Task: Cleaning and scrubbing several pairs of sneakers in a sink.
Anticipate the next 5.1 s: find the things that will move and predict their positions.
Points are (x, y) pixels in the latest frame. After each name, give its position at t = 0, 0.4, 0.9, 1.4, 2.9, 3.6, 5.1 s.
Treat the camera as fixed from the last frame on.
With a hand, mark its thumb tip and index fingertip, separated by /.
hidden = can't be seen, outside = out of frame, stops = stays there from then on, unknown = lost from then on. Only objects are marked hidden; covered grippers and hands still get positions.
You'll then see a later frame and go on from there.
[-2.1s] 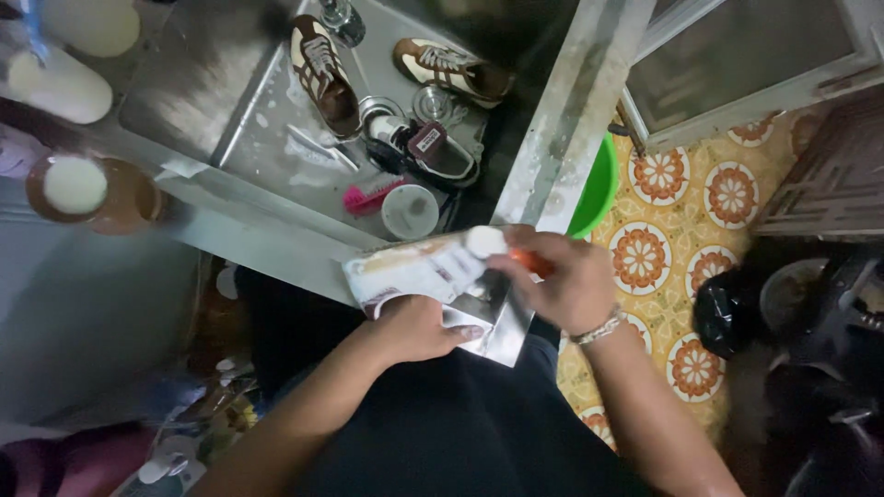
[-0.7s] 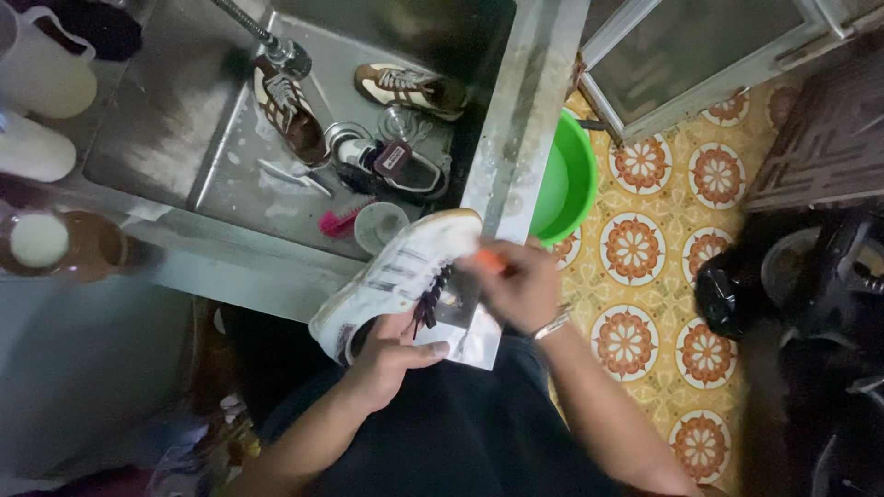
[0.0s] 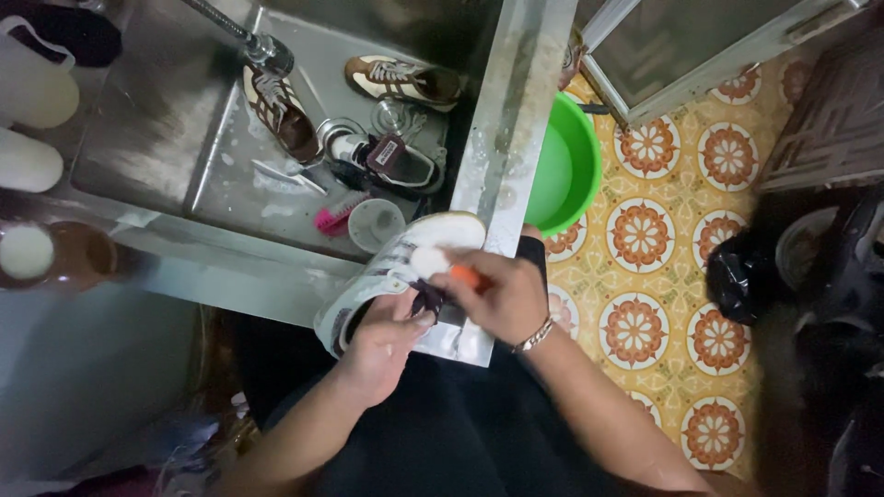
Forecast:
white sneaker with maroon stripes: (394, 273) (398, 275) (397, 271) (399, 279) (353, 198) (362, 116) hidden
orange-handled scrub brush: (449, 269) (470, 258) (454, 273) (499, 249) (433, 199) (390, 213) (390, 213)
left hand: (421, 321)/(441, 278) (417, 317)/(439, 290) (411, 311)/(425, 289) (407, 313)/(426, 299) (315, 269)/(328, 245) (313, 144)/(332, 139) outside
right hand: (438, 279)/(452, 256) (462, 266)/(475, 247) (448, 282)/(461, 258) (487, 250)/(501, 240) (429, 209)/(426, 192) (384, 81)/(379, 87) (395, 61)/(411, 73)

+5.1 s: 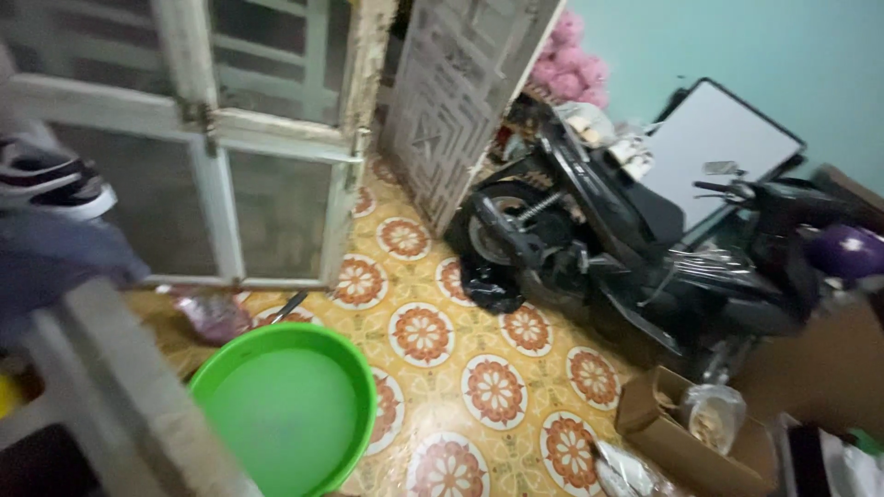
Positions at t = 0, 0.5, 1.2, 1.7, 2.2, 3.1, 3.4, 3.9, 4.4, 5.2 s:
white sneaker with maroon stripes: hidden outside outside outside outside outside outside outside outside (128, 496)
left hand: (33, 456)/(21, 445) outside outside outside outside outside outside outside outside outside
right hand: (149, 427)/(178, 412) outside outside outside (64, 481)/outside (73, 473)/outside (63, 487)/outside (56, 495)/outside (91, 450)/(57, 472) (135, 415)/(103, 415)

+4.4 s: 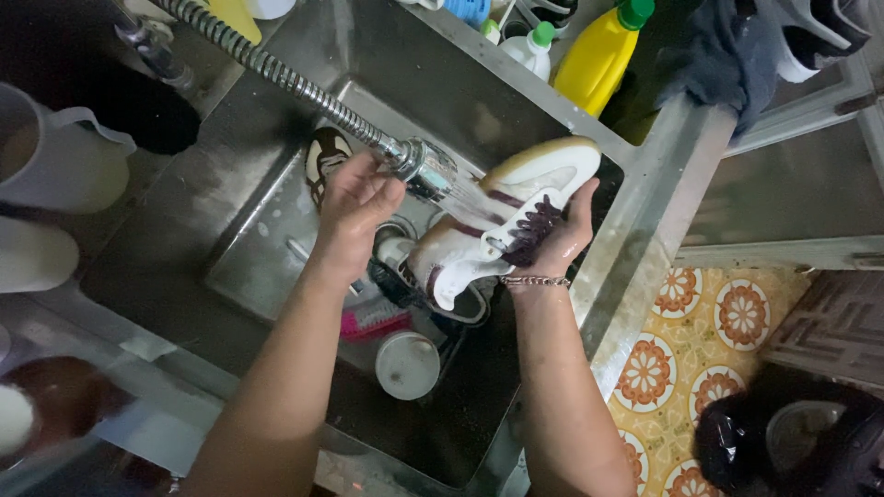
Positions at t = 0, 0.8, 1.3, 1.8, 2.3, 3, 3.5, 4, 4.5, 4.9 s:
white sneaker with maroon stripes: (504, 218) (529, 210) (542, 212) (536, 211) (529, 214) (471, 229) (476, 221) (498, 201) (497, 200) (485, 212)
chrome faucet sprayer on flexible hose: (424, 167) (417, 180) (415, 187) (416, 181) (418, 178) (428, 158) stops
left hand: (399, 181)/(407, 164) (388, 188)/(398, 164) (384, 201)/(387, 170) (389, 194)/(393, 169) (391, 195)/(396, 172) (413, 176)/(419, 155) stops
right hand: (597, 179)/(548, 154) (630, 195)/(590, 157) (634, 203)/(600, 162) (630, 200)/(597, 161) (626, 194)/(589, 158) (548, 174)/(494, 166) (532, 172)/(491, 181) (567, 172)/(529, 173) (567, 173)/(526, 175) (552, 172)/(508, 179)

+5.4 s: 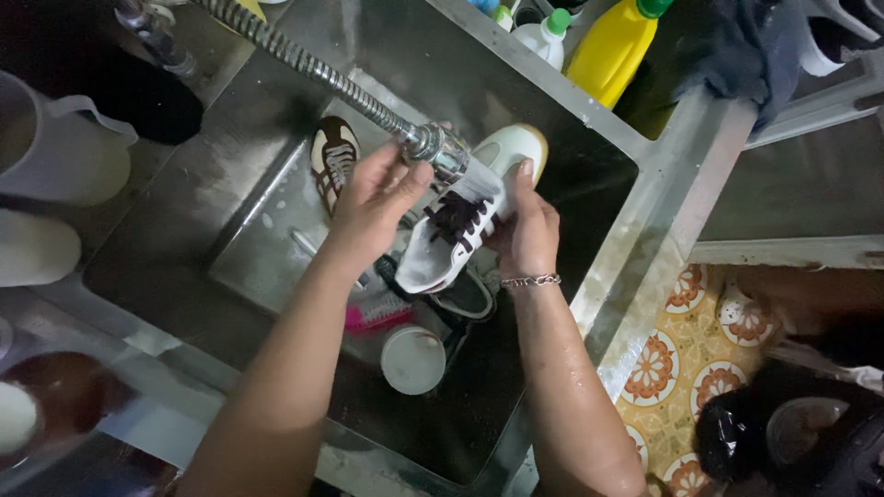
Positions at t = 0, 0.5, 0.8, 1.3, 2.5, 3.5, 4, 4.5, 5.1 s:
white sneaker with maroon stripes: (467, 210) (442, 208) (443, 208) (476, 200) (516, 183) (530, 179) (533, 179) (499, 190) (473, 204)
chrome faucet sprayer on flexible hose: (437, 149) (427, 145) (428, 147) (434, 156) (426, 173) (418, 180) (420, 182) (428, 177) (433, 159)
left hand: (429, 163)/(443, 138) (411, 148)/(425, 128) (409, 146)/(423, 131) (415, 161)/(431, 151) (414, 171)/(418, 177) (410, 179)/(424, 168) (412, 182)/(424, 166) (417, 177)/(431, 161) (427, 171)/(436, 142)
right hand: (533, 166)/(493, 189) (477, 193)/(452, 189) (472, 200)/(461, 182) (521, 168)/(500, 161) (573, 163)/(535, 157) (596, 163)/(550, 149) (605, 166)/(561, 148) (548, 167)/(526, 161) (511, 177)/(498, 165)

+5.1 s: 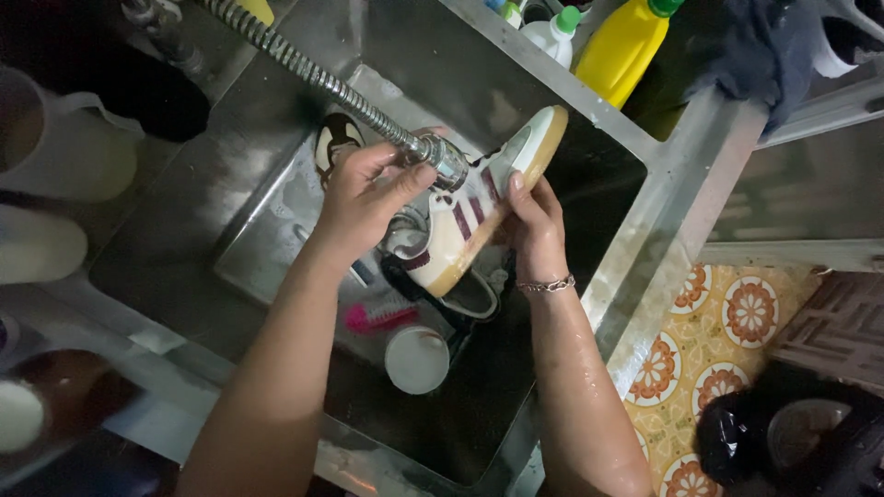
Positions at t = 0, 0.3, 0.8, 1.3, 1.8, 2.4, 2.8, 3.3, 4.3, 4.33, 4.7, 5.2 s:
white sneaker with maroon stripes: (479, 204) (469, 207) (464, 215) (463, 215) (483, 209) (489, 210) (508, 191) (482, 194) (370, 318) (367, 321) (342, 341) (343, 347)
chrome faucet sprayer on flexible hose: (441, 159) (440, 157) (437, 154) (440, 151) (443, 157) (439, 177) (430, 161) (414, 215) stops
left hand: (435, 171)/(443, 142) (433, 168)/(444, 138) (433, 164)/(444, 135) (433, 164)/(436, 132) (434, 165)/(436, 138) (428, 200)/(438, 162) (427, 179)/(431, 152) (325, 155)/(300, 107) (390, 379)/(337, 352) (384, 384)/(333, 361) (359, 421)/(304, 404) (364, 421)/(305, 404)
right hand: (518, 177)/(504, 165) (507, 181)/(502, 164) (488, 191)/(490, 164) (494, 187)/(505, 169) (534, 168)/(489, 160) (537, 163)/(488, 166) (539, 171)/(527, 163) (453, 222)/(506, 154) (418, 245)/(370, 273) (419, 245)/(375, 275) (501, 227)/(514, 223) (473, 240)/(475, 233)

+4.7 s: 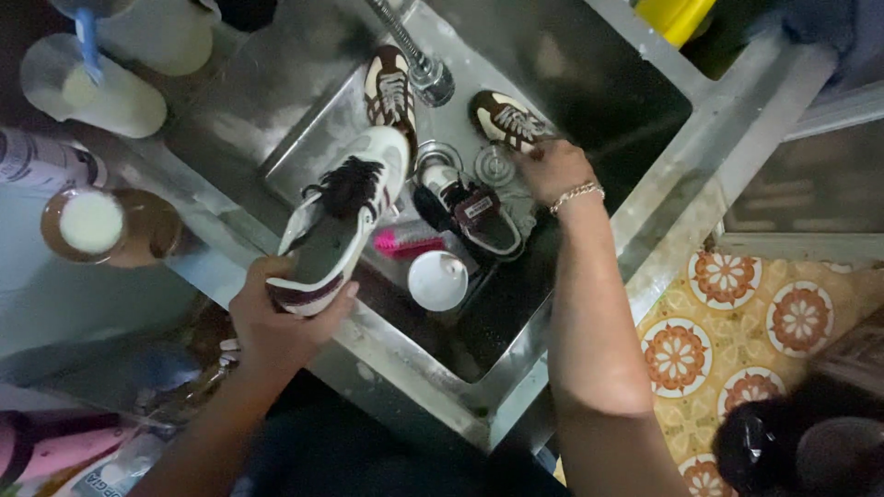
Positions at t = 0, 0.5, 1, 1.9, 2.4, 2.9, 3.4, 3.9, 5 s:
white sneaker with maroon stripes: (343, 214) (342, 213) (333, 203) (350, 198) (312, 184) (311, 169) (320, 170) (291, 155) (320, 152)
white sneaker with maroon stripes and raised tongue: (472, 210) (467, 196) (482, 128) (486, 91) (485, 108) (425, 151) (416, 155) (449, 132) (503, 134)
left hand: (350, 292)/(301, 261) (353, 288)/(301, 257) (349, 273)/(295, 243) (367, 290)/(313, 284) (345, 292)/(295, 270) (370, 298)/(315, 293) (338, 292)/(338, 284) (322, 279)/(335, 274) (329, 280)/(337, 271)
right hand: (513, 154)/(528, 157) (491, 189)/(494, 184) (512, 127)/(517, 105) (492, 143)/(538, 108) (517, 158)/(557, 123) (444, 181)/(464, 125) (431, 184)/(440, 134) (473, 157)/(446, 142) (506, 141)/(494, 123)

